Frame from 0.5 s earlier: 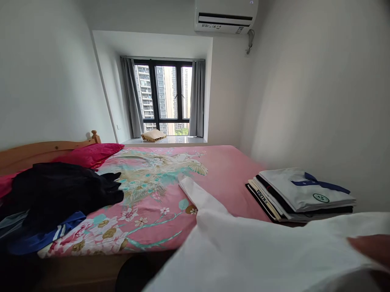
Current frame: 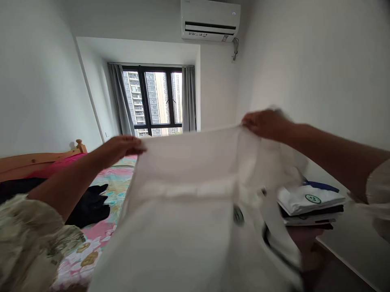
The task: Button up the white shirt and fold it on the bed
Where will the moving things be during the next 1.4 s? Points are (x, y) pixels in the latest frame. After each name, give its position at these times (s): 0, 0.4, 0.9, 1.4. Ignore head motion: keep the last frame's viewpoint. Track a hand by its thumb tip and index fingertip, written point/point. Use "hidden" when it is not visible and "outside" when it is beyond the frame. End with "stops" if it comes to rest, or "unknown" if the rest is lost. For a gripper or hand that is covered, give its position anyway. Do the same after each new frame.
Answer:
white shirt with black-trimmed collar: (195, 207) (197, 144) (191, 210) (190, 219)
right hand: (255, 114)/(265, 128) (234, 142)/(239, 145) (233, 235)/(225, 234) (213, 243)/(207, 246)

